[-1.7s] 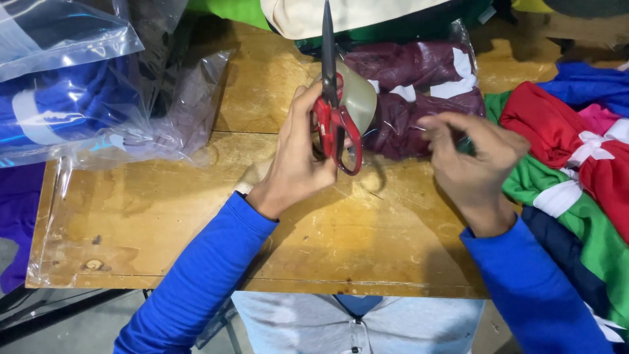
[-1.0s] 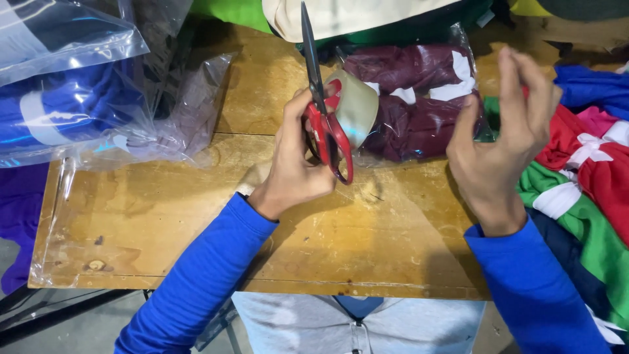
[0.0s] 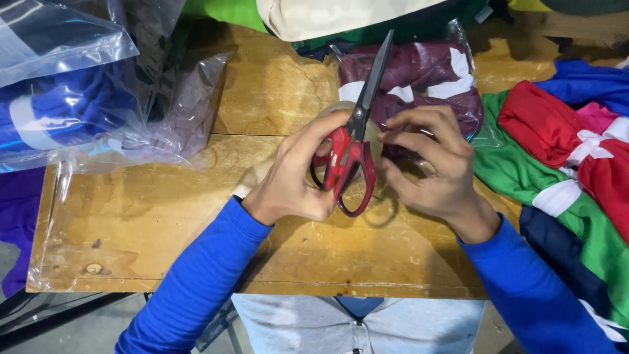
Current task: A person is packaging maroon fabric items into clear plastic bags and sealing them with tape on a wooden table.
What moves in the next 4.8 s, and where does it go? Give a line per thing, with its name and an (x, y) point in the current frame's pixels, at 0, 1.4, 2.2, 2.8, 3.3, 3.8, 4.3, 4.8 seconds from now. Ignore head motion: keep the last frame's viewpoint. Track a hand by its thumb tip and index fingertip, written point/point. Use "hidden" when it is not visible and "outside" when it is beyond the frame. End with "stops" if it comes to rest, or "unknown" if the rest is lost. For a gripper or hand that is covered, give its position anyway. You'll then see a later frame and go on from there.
red-handled scissors: (356, 133) (310, 83) (333, 98) (338, 102) (344, 105) (348, 109) (341, 105) (335, 104)
clear packing tape roll: (346, 136) (342, 183) (351, 188) (353, 187) (352, 191) (347, 195) (344, 193) (339, 190)
left hand: (349, 173)/(356, 115) (314, 108)/(341, 135) (328, 125)/(338, 97) (342, 121)/(346, 87) (339, 124)/(353, 112) (342, 128)/(353, 139) (332, 127)/(347, 129) (330, 121)/(347, 102)
right hand: (380, 153)/(385, 138) (357, 218)/(381, 156) (357, 208)/(375, 154) (390, 172)/(378, 147) (395, 163)/(371, 152) (392, 169)/(366, 159) (386, 168)/(370, 166) (381, 170)/(369, 172)

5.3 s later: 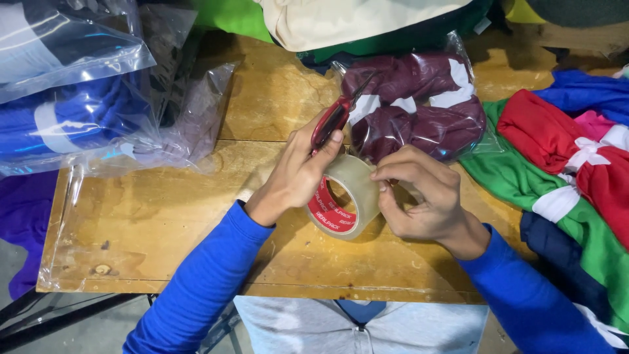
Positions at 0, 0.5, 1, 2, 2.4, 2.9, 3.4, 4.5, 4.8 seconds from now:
left hand: (337, 130)/(355, 117) (334, 126)/(350, 107) (332, 127)/(348, 117) (335, 134)/(351, 124) (340, 134)/(355, 133) (337, 134)/(347, 144) (340, 131)/(349, 144) (337, 131)/(338, 155) (334, 129)/(335, 151)
right hand: (382, 176)/(368, 178) (382, 176)/(366, 166) (377, 176)/(371, 170) (378, 170)/(371, 174) (372, 179)/(372, 181) (374, 178)/(366, 173) (374, 176)/(367, 175) (370, 177)/(363, 176) (370, 182)/(365, 180)

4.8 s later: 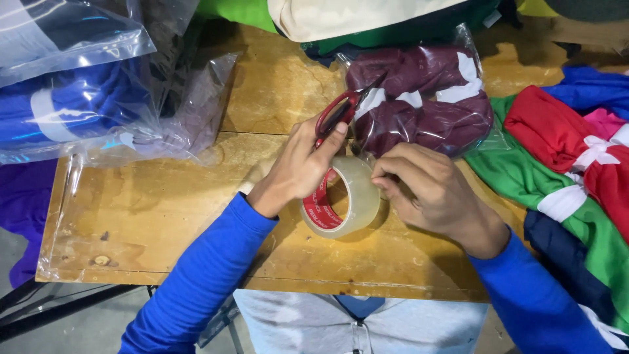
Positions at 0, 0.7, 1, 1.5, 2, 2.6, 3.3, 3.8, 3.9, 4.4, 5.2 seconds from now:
right hand: (375, 177)/(370, 175) (381, 181)/(378, 164) (380, 179)/(364, 172) (374, 179)/(373, 178) (374, 184)/(375, 188) (370, 185)/(367, 181) (370, 183)/(369, 185) (370, 186)/(370, 187) (370, 187)/(371, 188) (375, 183)/(362, 171) (367, 188)/(367, 184)

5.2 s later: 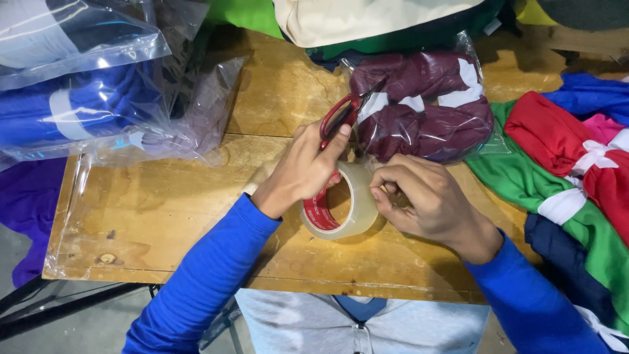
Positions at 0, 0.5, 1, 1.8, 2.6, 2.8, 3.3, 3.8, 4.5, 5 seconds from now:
right hand: (370, 189)/(369, 185) (378, 186)/(366, 176) (378, 177)/(371, 179) (376, 186)/(375, 189) (377, 188)/(365, 181) (375, 188)/(365, 185) (375, 185)/(374, 187) (374, 189)/(375, 191) stops

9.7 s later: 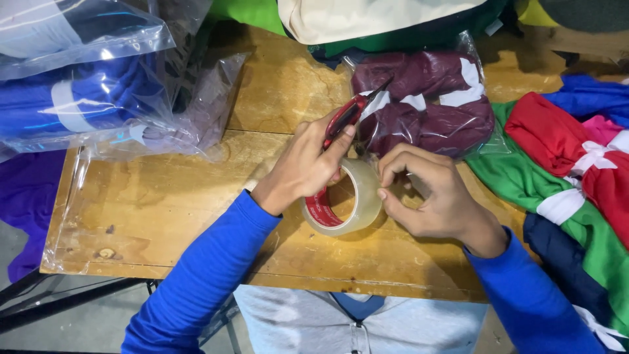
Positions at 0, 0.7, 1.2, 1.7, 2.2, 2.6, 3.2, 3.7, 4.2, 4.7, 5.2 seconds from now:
right hand: (377, 189)/(382, 188) (377, 187)/(380, 193) (376, 185)/(381, 192) (375, 186)/(382, 193) (378, 192)/(384, 183) (374, 181)/(367, 174) (375, 179)/(364, 178) (376, 187)/(369, 185) (374, 191)/(370, 192) (379, 190)/(372, 192) (384, 179)/(376, 189)

